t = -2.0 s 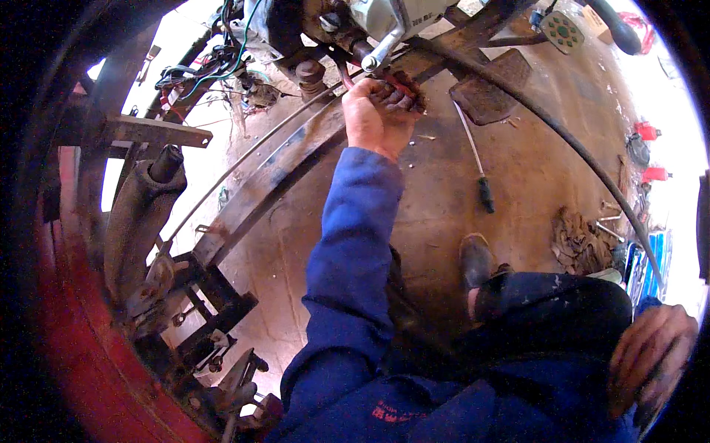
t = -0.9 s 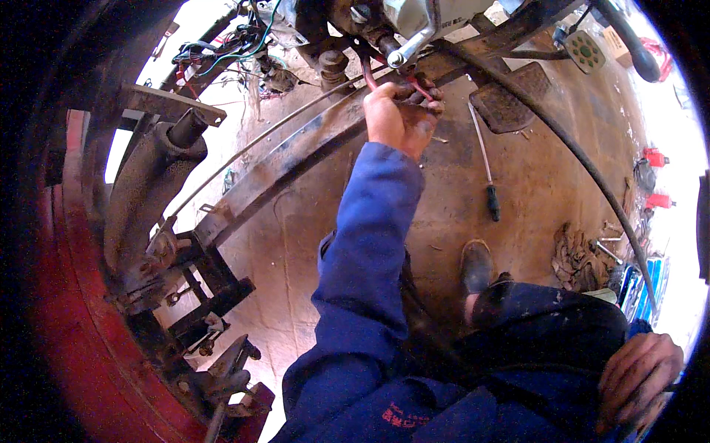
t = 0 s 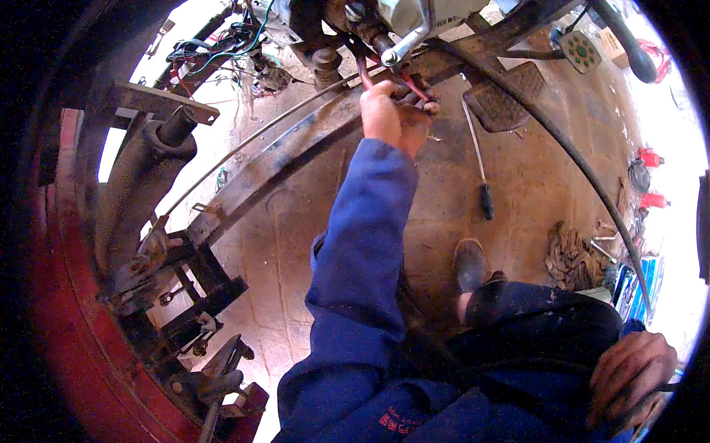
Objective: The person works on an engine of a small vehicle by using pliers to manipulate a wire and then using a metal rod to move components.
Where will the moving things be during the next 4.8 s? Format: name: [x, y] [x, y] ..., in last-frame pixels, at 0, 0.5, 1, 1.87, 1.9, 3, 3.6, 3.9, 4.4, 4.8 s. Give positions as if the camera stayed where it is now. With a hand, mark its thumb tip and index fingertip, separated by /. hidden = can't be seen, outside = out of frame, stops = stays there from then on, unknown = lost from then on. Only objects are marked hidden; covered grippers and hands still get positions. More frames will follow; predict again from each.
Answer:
long metal rod: [565, 144] [565, 144] [565, 144] [565, 144] [565, 144] [555, 134] [540, 135] [541, 134] [543, 110] [543, 105]
left hand: [396, 87]/[410, 79] [391, 90]/[410, 79] [389, 92]/[408, 80] [384, 78]/[403, 70] [386, 79]/[403, 71] [391, 82]/[405, 80] [387, 85]/[402, 81] [391, 81]/[404, 80] [391, 79]/[412, 74] [386, 77]/[399, 77]
right hand: [627, 436]/[607, 424] [615, 429]/[598, 422] [610, 433]/[592, 422] [605, 427]/[598, 410] [605, 430]/[597, 413] [607, 227]/[621, 195] [597, 231]/[605, 227] [599, 228]/[606, 220] [612, 210]/[619, 207] [621, 209]/[626, 195]

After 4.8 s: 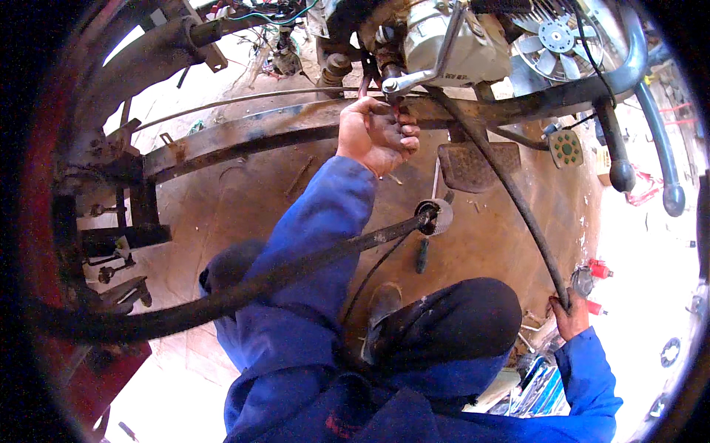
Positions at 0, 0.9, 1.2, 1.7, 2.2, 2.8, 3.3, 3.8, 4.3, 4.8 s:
long metal rod: [511, 188] [508, 188] [507, 191] [512, 197] [512, 196] [502, 201] [498, 198] stops
left hand: [382, 104]/[393, 109] [383, 103]/[397, 109] [380, 107]/[396, 114] [379, 109]/[397, 112] [374, 107]/[393, 111] [371, 115]/[392, 117] [370, 114]/[396, 114] [383, 111]/[396, 115] [380, 110]/[394, 117] [374, 107]/[393, 113]
right hand: [554, 301]/[562, 291] [545, 294]/[553, 289] [546, 293]/[554, 291] [546, 296]/[556, 289] [545, 292]/[554, 286] [535, 296]/[543, 295] [537, 296]/[543, 299] [538, 297]/[545, 298] [536, 298]/[544, 289] [533, 298]/[542, 293]

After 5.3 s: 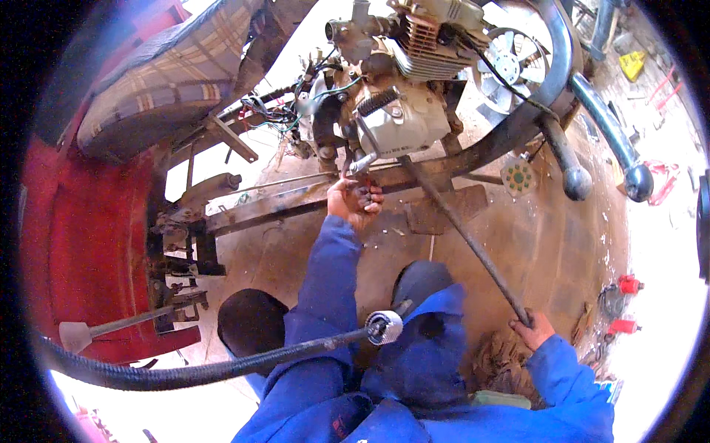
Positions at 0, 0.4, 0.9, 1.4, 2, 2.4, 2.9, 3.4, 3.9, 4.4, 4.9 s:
cigarette: hidden hidden hidden hidden hidden hidden [491, 225] [476, 214] [466, 206] stops
right hand: [513, 325]/[524, 326] [515, 326]/[526, 324] [514, 325]/[527, 318] [511, 329]/[527, 319] [520, 373]/[525, 329] outside/[429, 439] [492, 253]/[497, 231] [471, 229]/[466, 203] [498, 303]/[508, 292] [506, 316]/[521, 314] [514, 310]/[528, 305]

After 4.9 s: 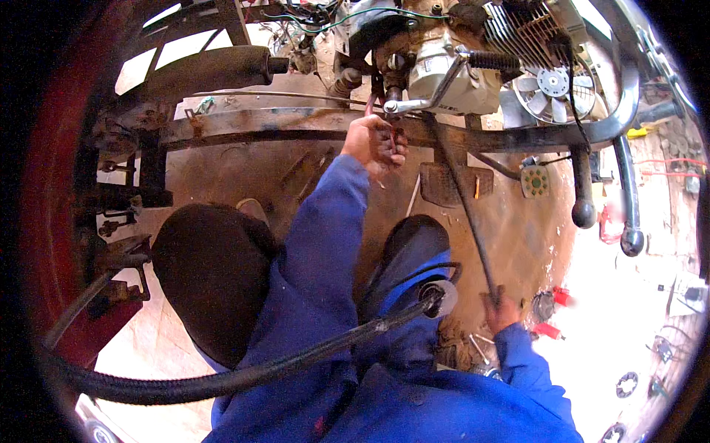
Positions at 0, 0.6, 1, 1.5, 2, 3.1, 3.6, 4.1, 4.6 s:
left hand: [385, 123]/[399, 130] [382, 123]/[393, 126] [384, 125]/[393, 127] [383, 126]/[397, 125] [392, 129]/[398, 132] [382, 130]/[382, 137] [370, 141]/[383, 134] [373, 145]/[386, 138] [376, 135]/[396, 126]

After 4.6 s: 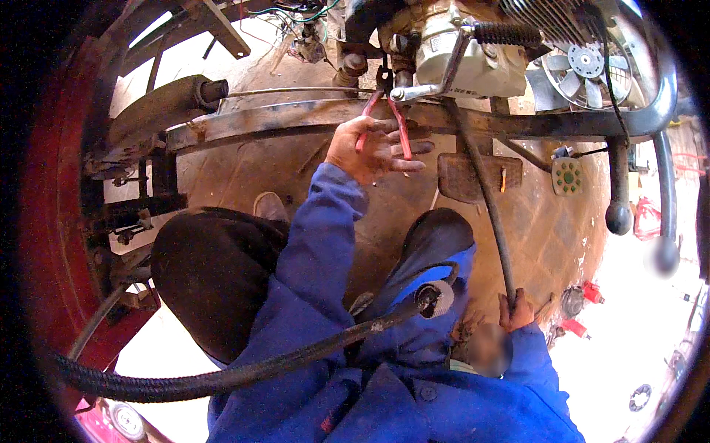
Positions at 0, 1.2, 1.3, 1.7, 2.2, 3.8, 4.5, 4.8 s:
left hand: [380, 125]/[403, 113] [394, 120]/[403, 117] [393, 112]/[404, 110] [392, 111]/[402, 111] [378, 118]/[400, 118] [390, 111]/[409, 112] [394, 117]/[405, 118] [373, 121]/[397, 111]

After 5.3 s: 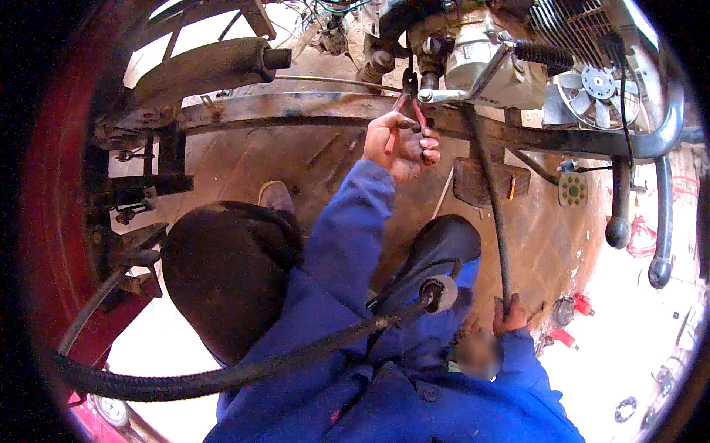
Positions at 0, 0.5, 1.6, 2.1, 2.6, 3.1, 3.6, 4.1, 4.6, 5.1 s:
long metal rod: [495, 205] [495, 207] [499, 221] [504, 231] [463, 218] [459, 218] [453, 230] [452, 222] stops
left hand: [408, 120]/[424, 110] [405, 120]/[418, 122] [402, 116]/[422, 110] [402, 117]/[420, 114] [405, 117]/[421, 125] [402, 114]/[420, 115] [412, 117]/[426, 122] [408, 116]/[416, 115] [396, 120]/[419, 114] [388, 123]/[414, 124]
right hand: [498, 300]/[508, 304] [496, 301]/[506, 302] [500, 328]/[514, 319] [505, 343]/[509, 339] [447, 330]/[454, 324] [443, 325]/[449, 323] [434, 327]/[444, 321] [433, 326]/[444, 312] stops

